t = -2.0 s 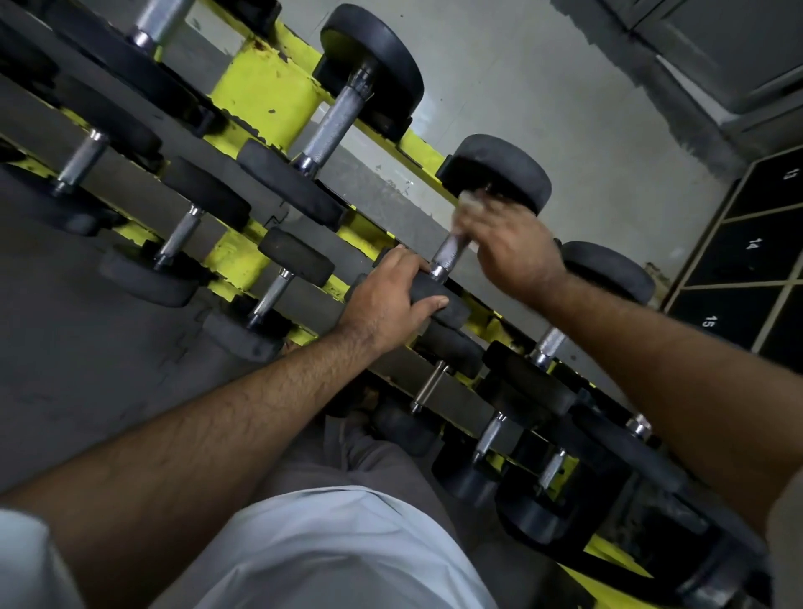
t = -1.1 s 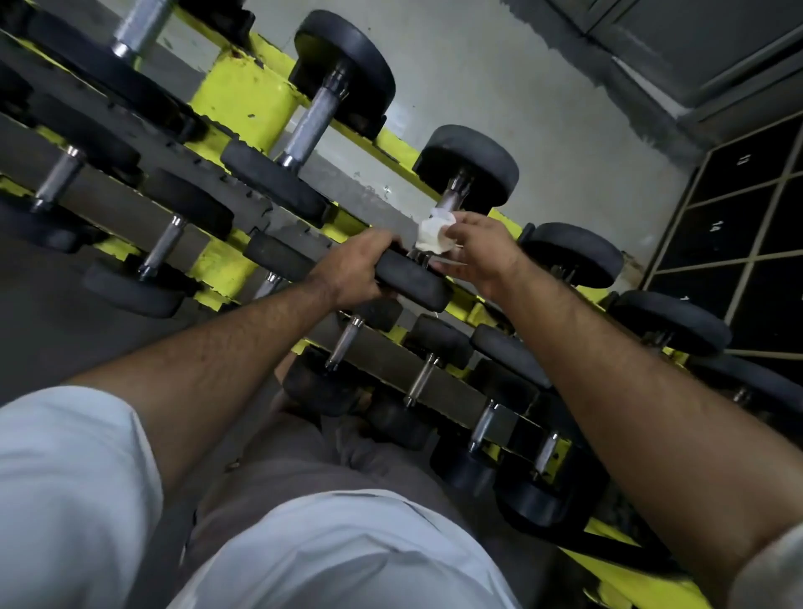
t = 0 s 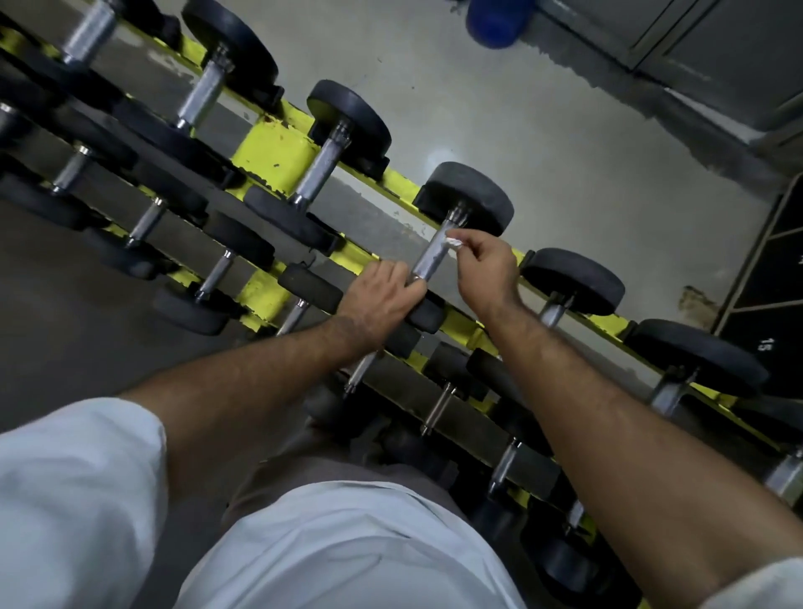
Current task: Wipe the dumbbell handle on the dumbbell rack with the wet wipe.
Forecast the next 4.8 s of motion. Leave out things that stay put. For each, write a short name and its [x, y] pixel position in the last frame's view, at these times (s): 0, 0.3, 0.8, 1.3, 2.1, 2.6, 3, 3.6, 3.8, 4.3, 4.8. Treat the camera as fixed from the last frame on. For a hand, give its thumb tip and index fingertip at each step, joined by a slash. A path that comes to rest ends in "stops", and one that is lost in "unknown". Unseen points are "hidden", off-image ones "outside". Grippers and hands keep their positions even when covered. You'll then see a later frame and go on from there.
white wet wipe: [454, 242] [446, 233] [432, 224] [437, 218] [415, 256] [413, 256] [435, 213] hidden hidden hidden [419, 237]
left hand: [382, 308]/[403, 290] [385, 311]/[404, 294] [427, 319]/[404, 279] [430, 318]/[404, 283] [425, 302]/[402, 271] [425, 299]/[399, 278] [418, 302]/[398, 280] [420, 296]/[401, 274] [418, 294]/[399, 272] stops
right hand: [462, 246]/[448, 233] [458, 241]/[443, 226] [448, 250]/[431, 232] [455, 253]/[435, 224] [439, 279]/[413, 259] [434, 287]/[411, 266] [435, 247]/[435, 223] [409, 266]/[431, 263] [411, 263]/[431, 263] [431, 244]/[427, 244] [435, 262]/[411, 243]

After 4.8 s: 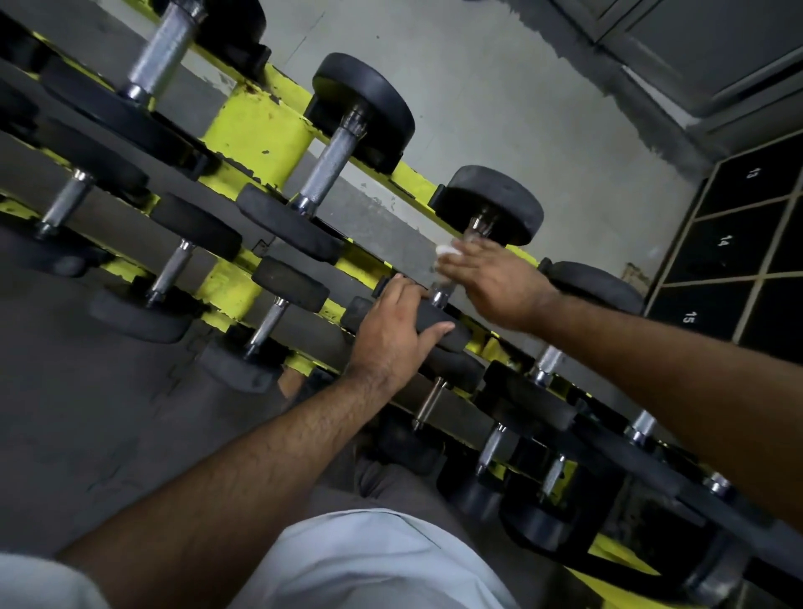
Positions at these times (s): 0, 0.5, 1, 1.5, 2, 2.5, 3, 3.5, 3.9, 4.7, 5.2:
white wet wipe: [447, 251] [443, 263] [455, 251] [505, 319] [572, 383] [612, 374] [557, 329] [563, 320] [563, 326] [571, 322] [542, 352]
left hand: [452, 322]/[423, 296] [451, 324]/[433, 295] [464, 344]/[437, 307] [487, 366]/[476, 334] [539, 430]/[535, 406] [594, 435]/[573, 403] [579, 417]/[545, 388] stops
right hand: [465, 280]/[436, 256] [467, 298]/[439, 270] [464, 274]/[451, 264] [512, 315]/[507, 308] [576, 389]/[578, 368] [622, 380]/[607, 359] [567, 353]/[555, 328] [569, 347]/[556, 321] [573, 345]/[558, 326] [572, 350]/[565, 319] [559, 369]/[537, 352]

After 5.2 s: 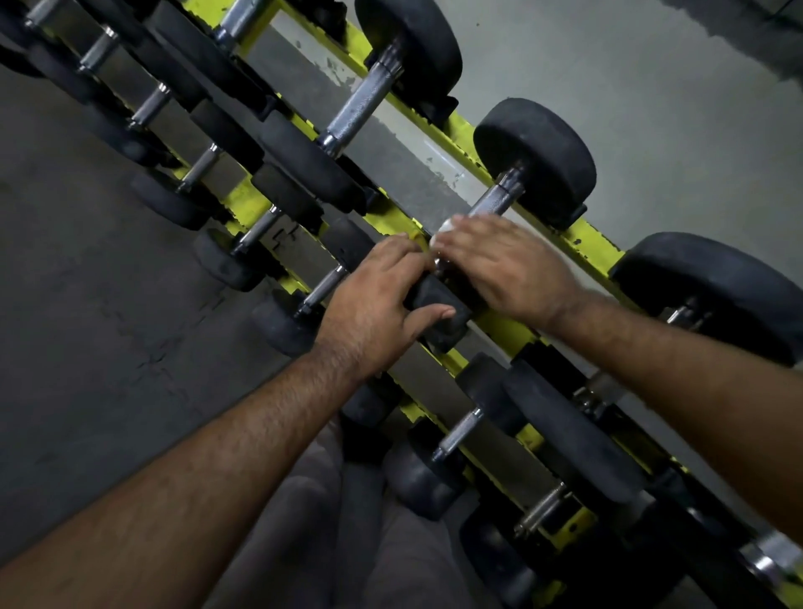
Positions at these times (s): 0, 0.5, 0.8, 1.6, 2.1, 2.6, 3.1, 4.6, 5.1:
white wet wipe: [445, 229] [447, 231] [449, 232] [488, 199] [491, 196] [480, 209] [469, 221] [493, 193] [441, 238]
left hand: [454, 307]/[432, 265] [457, 309]/[429, 272] [455, 315]/[429, 275] [431, 295]/[421, 258] [449, 303]/[431, 264] [451, 298]/[436, 245] [448, 300]/[435, 247] [446, 300]/[433, 252] [437, 295]/[431, 252]
right hand: [468, 258]/[443, 232] [466, 276]/[441, 239] [456, 280]/[439, 245] [494, 244]/[474, 216] [499, 235]/[483, 214] [461, 231]/[490, 222] [469, 253]/[463, 230] [489, 245]/[483, 219] [449, 270]/[436, 254]

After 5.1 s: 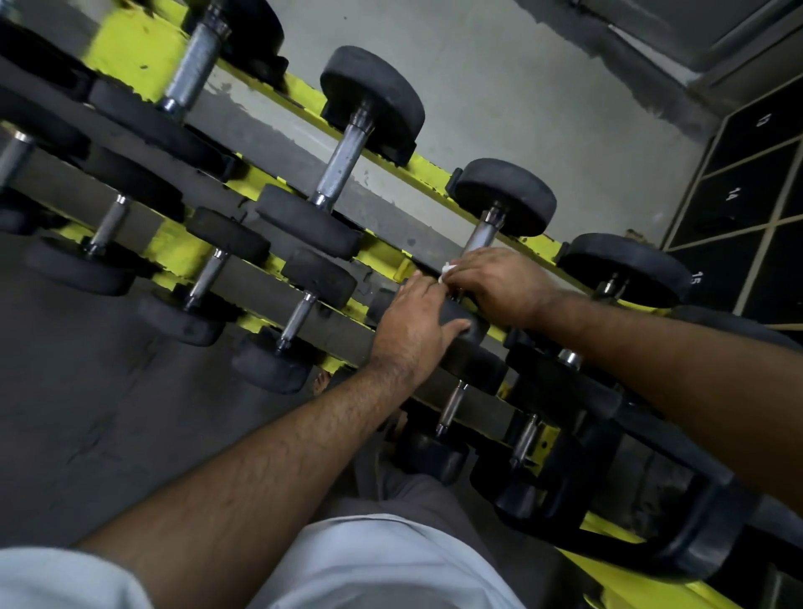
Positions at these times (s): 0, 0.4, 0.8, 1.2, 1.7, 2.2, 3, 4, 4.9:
white wet wipe: [448, 270] [463, 267] [479, 282] [494, 274] [500, 272] [499, 256] [479, 227] [484, 224] [478, 237]
left hand: [467, 319]/[445, 284] [453, 339]/[438, 285] [426, 326]/[421, 286] [425, 323]/[423, 285] [434, 307]/[450, 290] [460, 342]/[454, 293] [464, 341]/[452, 293] [480, 342]/[453, 287] [478, 313]/[437, 276]
right hand: [462, 294]/[446, 283] [478, 271]/[465, 255] [481, 283]/[483, 263] [495, 278]/[496, 255] [508, 259]/[502, 250] [508, 253]/[499, 237] [496, 257]/[476, 230] [495, 253]/[484, 221] [485, 270]/[467, 248]

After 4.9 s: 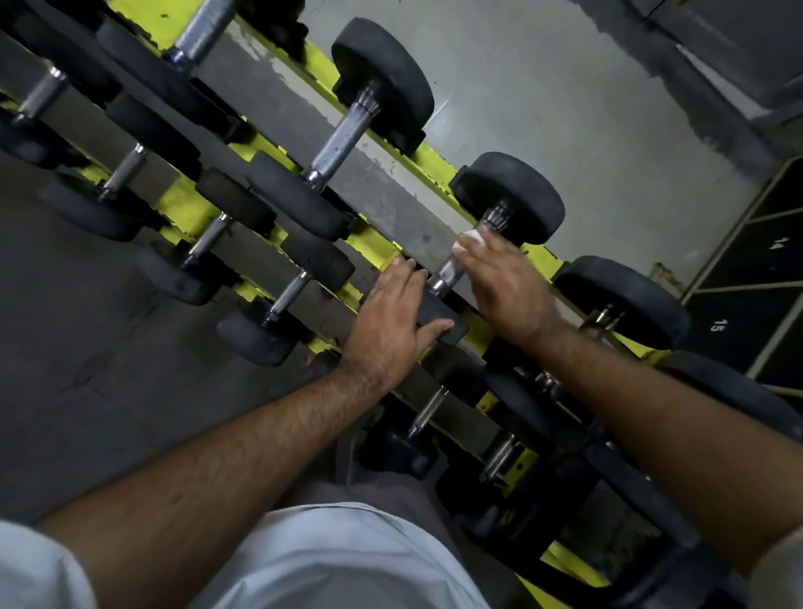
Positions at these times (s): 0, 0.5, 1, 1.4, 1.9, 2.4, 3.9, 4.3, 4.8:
white wet wipe: [469, 240] [461, 235] hidden hidden hidden [452, 253] [470, 281] [556, 352] [629, 423]
left hand: [451, 318]/[417, 273] [450, 321]/[418, 279] [451, 318]/[420, 279] [451, 318]/[418, 280] [451, 318]/[420, 280] [446, 316]/[417, 278] [442, 314]/[420, 273] [506, 386]/[489, 331] [569, 463]/[560, 421]
right hand: [471, 275]/[456, 249] [463, 272]/[453, 254] [455, 275]/[441, 268] [449, 261]/[460, 255] [453, 258]/[464, 243] [470, 282]/[443, 261] [481, 286]/[469, 273] [561, 356]/[547, 350] [630, 427]/[620, 422]

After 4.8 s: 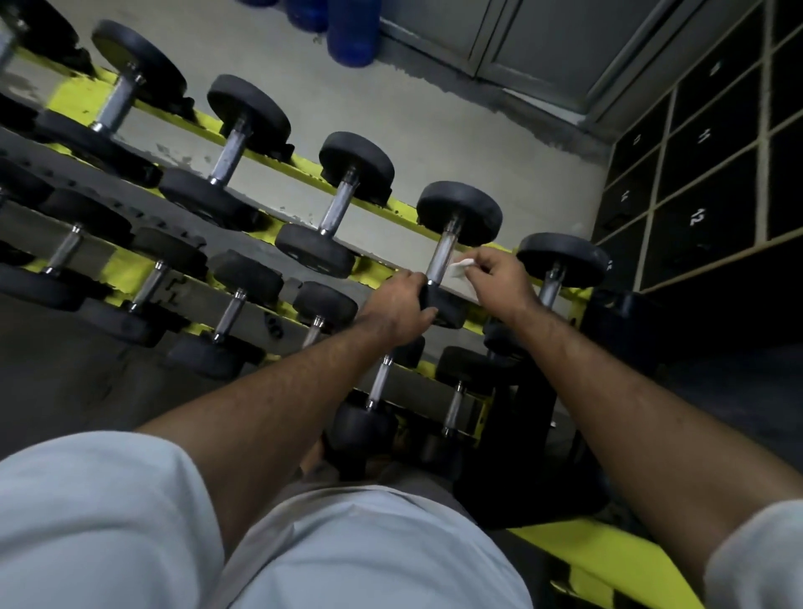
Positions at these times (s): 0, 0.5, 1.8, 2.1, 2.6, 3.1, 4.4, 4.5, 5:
white wet wipe: [463, 264] [464, 258] [446, 237] [439, 248] [432, 273] [435, 254] [431, 252] [436, 239] [424, 269]
left hand: [436, 306]/[424, 284] [467, 305]/[436, 286] [462, 303]/[430, 286] [467, 299]/[430, 287] [466, 302]/[430, 286] [463, 304]/[431, 285] [442, 290]/[417, 272] [442, 290]/[410, 271] [441, 285]/[411, 276]
right hand: [467, 269]/[455, 262] [471, 257]/[457, 248] [462, 255]/[445, 235] [456, 265]/[435, 251] [456, 294]/[429, 277] [449, 287]/[427, 264] [447, 265]/[431, 262] [449, 261]/[436, 255] [444, 274]/[418, 274]

